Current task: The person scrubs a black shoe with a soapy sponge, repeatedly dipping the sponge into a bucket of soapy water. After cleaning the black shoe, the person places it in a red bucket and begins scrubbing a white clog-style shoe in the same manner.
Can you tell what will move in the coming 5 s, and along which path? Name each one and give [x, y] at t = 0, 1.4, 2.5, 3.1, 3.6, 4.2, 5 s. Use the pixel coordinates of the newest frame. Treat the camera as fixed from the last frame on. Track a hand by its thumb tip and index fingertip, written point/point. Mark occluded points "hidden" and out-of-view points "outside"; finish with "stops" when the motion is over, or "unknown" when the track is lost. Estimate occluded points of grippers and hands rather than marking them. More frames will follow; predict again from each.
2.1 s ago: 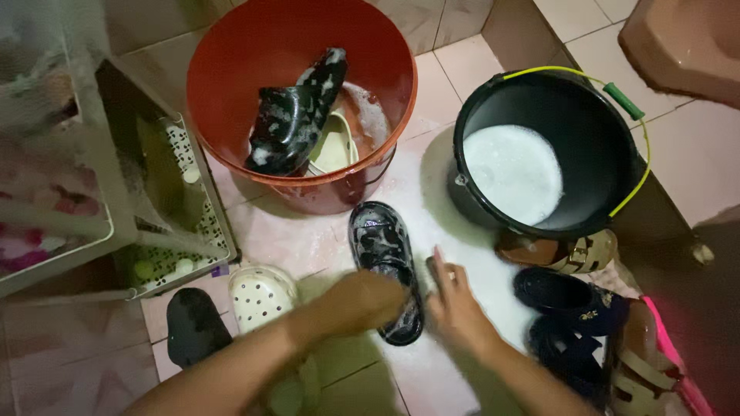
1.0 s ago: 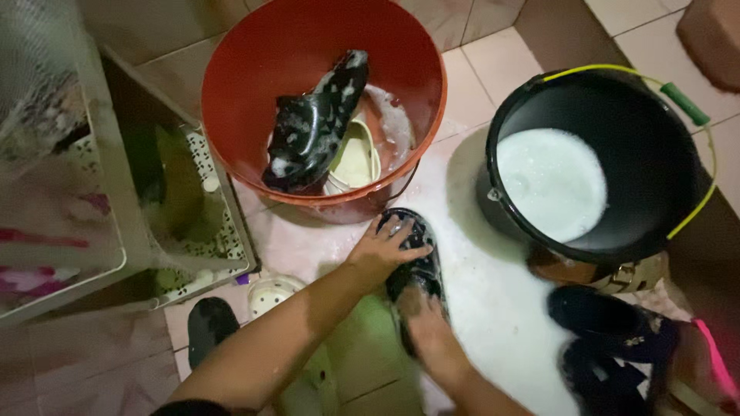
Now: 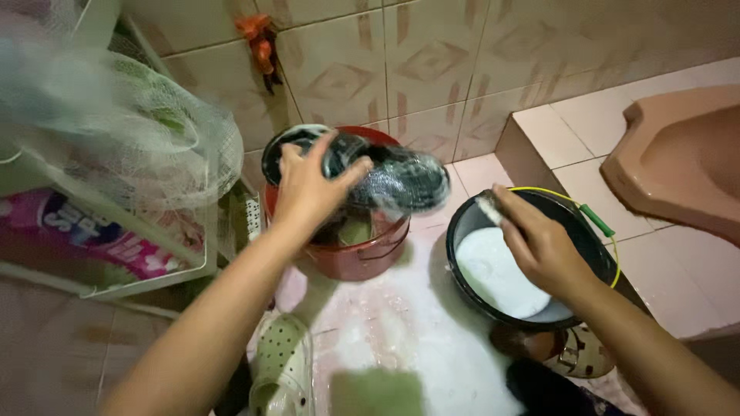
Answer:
white clog shoe: [281, 370] [333, 315] [401, 302] stops
small scrubbing sponge: [490, 209] [506, 229] hidden hidden hidden hidden hidden
left hand: [368, 169]/[332, 136] [332, 315]/[341, 318] [401, 293]/[414, 291] [399, 291]/[400, 289] [398, 291]/[391, 293] [398, 289]/[400, 287] [397, 291]/[406, 288]
right hand: [503, 226]/[497, 189] [508, 249]/[507, 242] [518, 241]/[522, 237] [524, 237]/[529, 233] [519, 231]/[525, 228] [526, 230]/[530, 223] [508, 244]/[512, 241]

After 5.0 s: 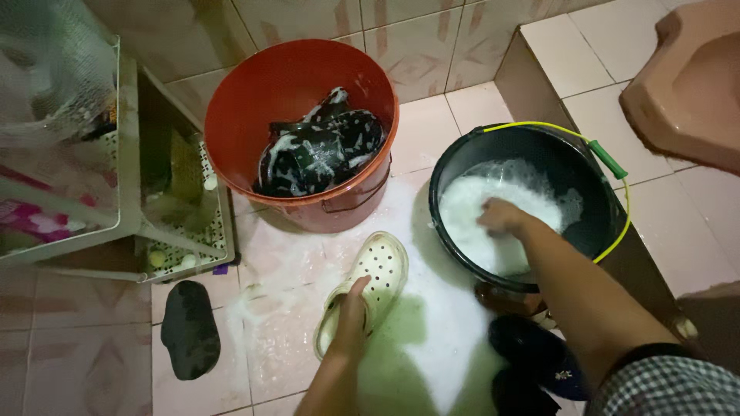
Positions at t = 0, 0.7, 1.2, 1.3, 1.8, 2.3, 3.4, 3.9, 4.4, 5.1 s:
white clog shoe: [365, 294] [376, 287] [367, 293] [362, 294] [386, 292] [354, 295] [356, 297] [355, 296] [362, 293] [357, 289]
small scrubbing sponge: hidden hidden [407, 185] [385, 226] [432, 192] [386, 267] [405, 216] [422, 199] [496, 198] hidden
left hand: [365, 281]/[375, 276] [340, 268]/[390, 251] [401, 308]/[411, 315] [398, 308]/[413, 315] [409, 316]/[415, 326] [405, 317]/[406, 318] [409, 313]/[409, 320] [406, 321]/[401, 328] [368, 289]/[372, 301] [323, 319]/[318, 319]
right hand: [477, 225]/[481, 222] [405, 242]/[386, 220] [409, 228]/[375, 207] [410, 240]/[373, 221] [446, 228]/[412, 202] [417, 288]/[374, 277] [437, 229]/[403, 204] [422, 232]/[404, 211] [498, 203]/[494, 196] [479, 229]/[478, 224]

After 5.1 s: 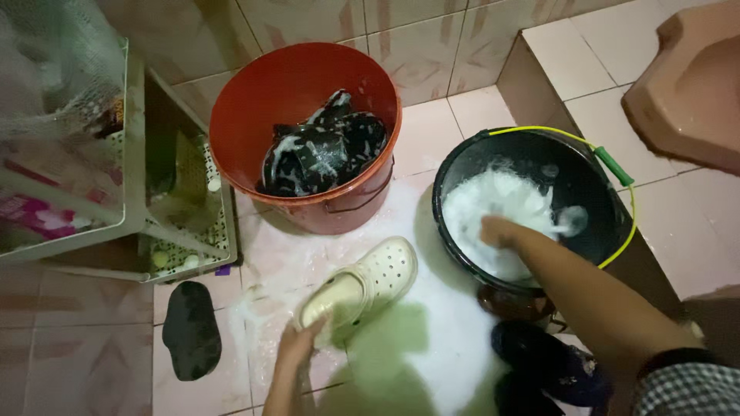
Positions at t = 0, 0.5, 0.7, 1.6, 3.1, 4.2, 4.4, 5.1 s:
white clog shoe: [358, 289] [362, 275] [334, 292] [327, 269] [329, 286] [343, 272] [334, 273] [345, 259]
small scrubbing sponge: hidden hidden hidden [359, 240] [382, 250] [398, 254] [347, 248] [366, 239]
left hand: [324, 319]/[319, 319] [326, 284]/[318, 256] [302, 296]/[305, 266] [304, 276]/[317, 246] [293, 308]/[311, 260] [303, 283]/[318, 257] [316, 272]/[328, 241] [324, 267]/[332, 238]
right hand: [481, 231]/[480, 226] [478, 218]/[479, 213] [483, 223]/[487, 218] [354, 251]/[354, 233] [373, 250]/[369, 243] [390, 241]/[390, 232] [345, 253]/[343, 239] [353, 230]/[354, 216]

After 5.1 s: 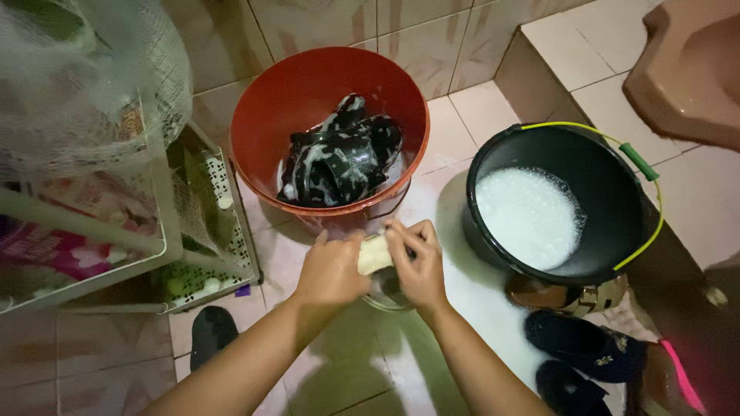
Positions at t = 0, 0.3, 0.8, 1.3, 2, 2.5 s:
white clog shoe: [379, 266] [361, 263] [387, 276] [380, 269] [375, 280] [385, 276]
small scrubbing sponge: [402, 243] [379, 248] [406, 243] [393, 239] [412, 255] [542, 204]
left hand: [360, 277]/[363, 246] [364, 267]/[363, 254] [363, 291]/[367, 259] [358, 281]/[370, 255] [353, 288]/[360, 256] [349, 291]/[355, 259]
right hand: [388, 235]/[386, 221] [364, 248]/[360, 232] [392, 233]/[386, 227] [385, 245]/[376, 237] [398, 253]/[391, 244] [524, 201]/[529, 213]

